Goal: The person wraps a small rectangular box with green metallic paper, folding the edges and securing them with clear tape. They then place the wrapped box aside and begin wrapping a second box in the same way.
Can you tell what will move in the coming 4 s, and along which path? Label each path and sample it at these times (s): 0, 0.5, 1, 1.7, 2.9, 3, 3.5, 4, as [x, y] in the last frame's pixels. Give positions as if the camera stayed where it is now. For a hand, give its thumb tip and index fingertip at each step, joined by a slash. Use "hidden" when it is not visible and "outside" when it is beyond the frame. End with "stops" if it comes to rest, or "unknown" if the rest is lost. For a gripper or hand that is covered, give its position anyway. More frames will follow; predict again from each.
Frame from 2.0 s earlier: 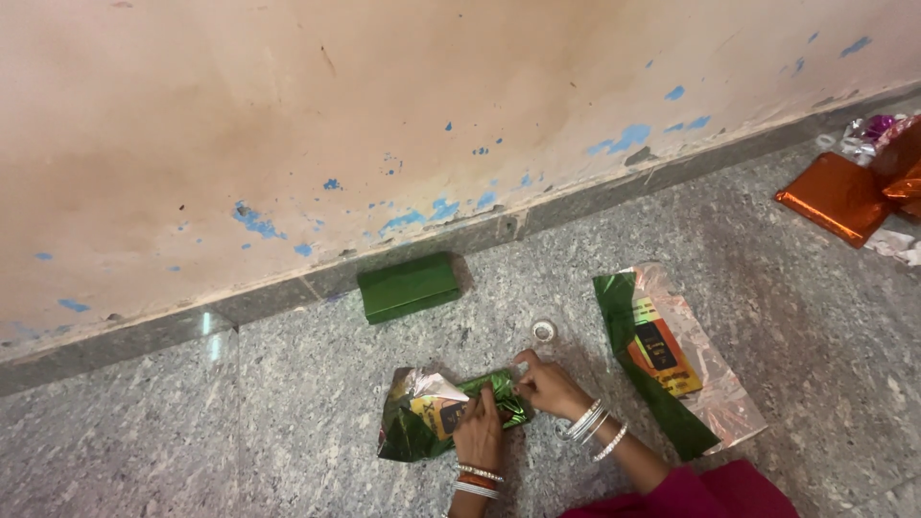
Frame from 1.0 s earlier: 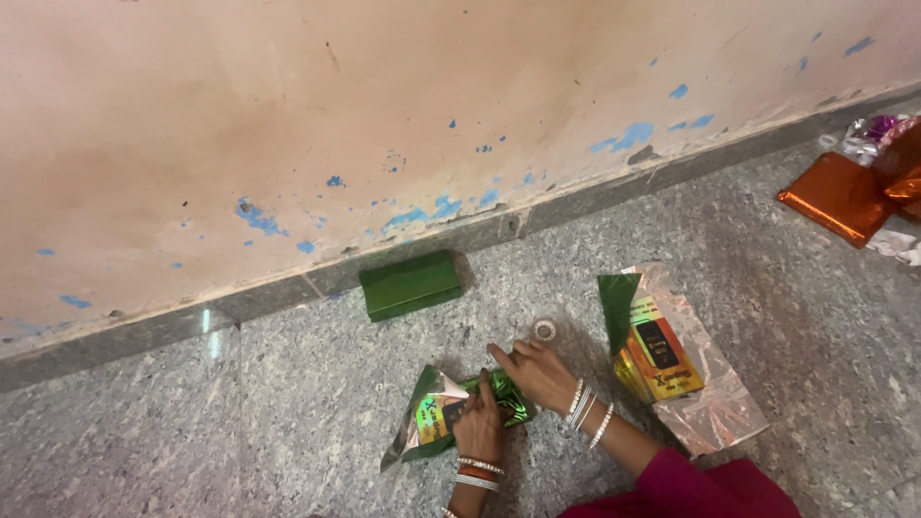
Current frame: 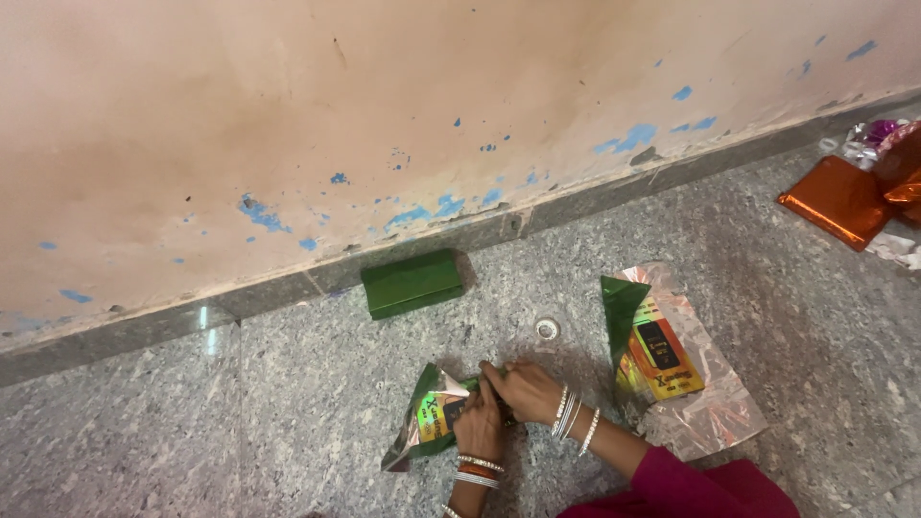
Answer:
small box in green metallic wrapping paper: [463, 411] [462, 410] [465, 408] [465, 406] [468, 416] [468, 418] [486, 422] [484, 403]
left hand: [492, 408]/[476, 371] [489, 409]/[487, 377] [497, 405]/[495, 380] [503, 412]/[498, 392] [411, 396]/[421, 383] [410, 398]/[420, 392] [420, 363]/[374, 357] [466, 387]/[396, 359]
right hand: [524, 395]/[487, 361] [527, 401]/[490, 356] [535, 418]/[502, 364] [527, 420]/[512, 369] [512, 447]/[490, 362] [511, 446]/[490, 362] [477, 457]/[506, 370] [473, 386]/[491, 340]

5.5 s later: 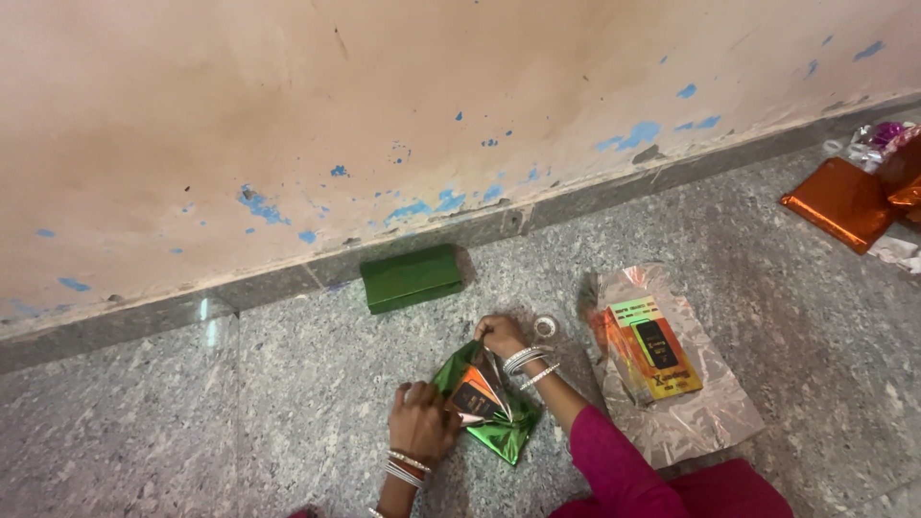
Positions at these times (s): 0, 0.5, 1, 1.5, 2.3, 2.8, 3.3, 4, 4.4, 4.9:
small box in green metallic wrapping paper: [484, 404] [486, 401] [489, 395] [484, 379] [490, 372] stops
left hand: [455, 408]/[444, 397] [470, 415]/[444, 382] [474, 416]/[459, 415] [447, 408]/[456, 391] [436, 376]/[412, 355] [433, 361]/[430, 355] [438, 365]/[427, 352] [429, 357]/[431, 351] [441, 363]/[434, 353] [445, 360]/[436, 353]
right hand: [487, 337]/[478, 338] [506, 436]/[511, 352] [552, 428]/[525, 356] [539, 382]/[503, 350] [471, 410]/[457, 396] stops

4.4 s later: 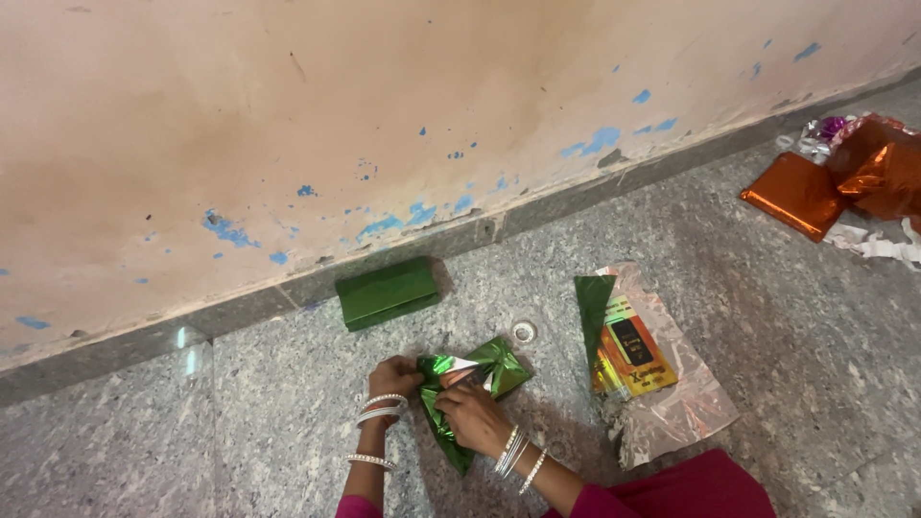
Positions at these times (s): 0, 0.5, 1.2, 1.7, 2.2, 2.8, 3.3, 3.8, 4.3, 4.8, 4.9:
left hand: [420, 377]/[413, 367] [424, 374]/[414, 368] [434, 378]/[421, 378] [425, 395]/[426, 388] [428, 417]/[431, 399] [419, 432]/[428, 399] [426, 435]/[431, 403] [451, 455]/[432, 404] [438, 435]/[435, 410] [437, 436]/[431, 408] [445, 439]/[424, 392]
right hand: [451, 416]/[438, 408] [452, 417]/[440, 409] [455, 421]/[441, 394] [465, 418]/[449, 394] [473, 418]/[453, 398] [503, 443]/[459, 418] [471, 437]/[459, 441] [452, 441]/[459, 429] [447, 442]/[455, 413] [453, 424]/[446, 397] [451, 422]/[446, 395]

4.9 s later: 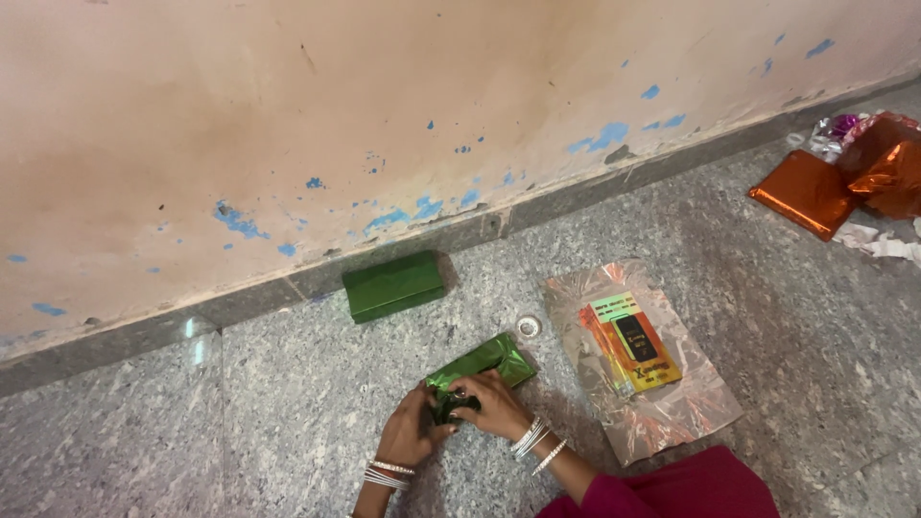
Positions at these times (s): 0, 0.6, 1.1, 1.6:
left hand: [449, 430]/[428, 384] [424, 411]/[430, 390] stops
right hand: [455, 414]/[450, 387] [454, 403]/[453, 383] [448, 399]/[459, 392] [444, 395]/[456, 388]

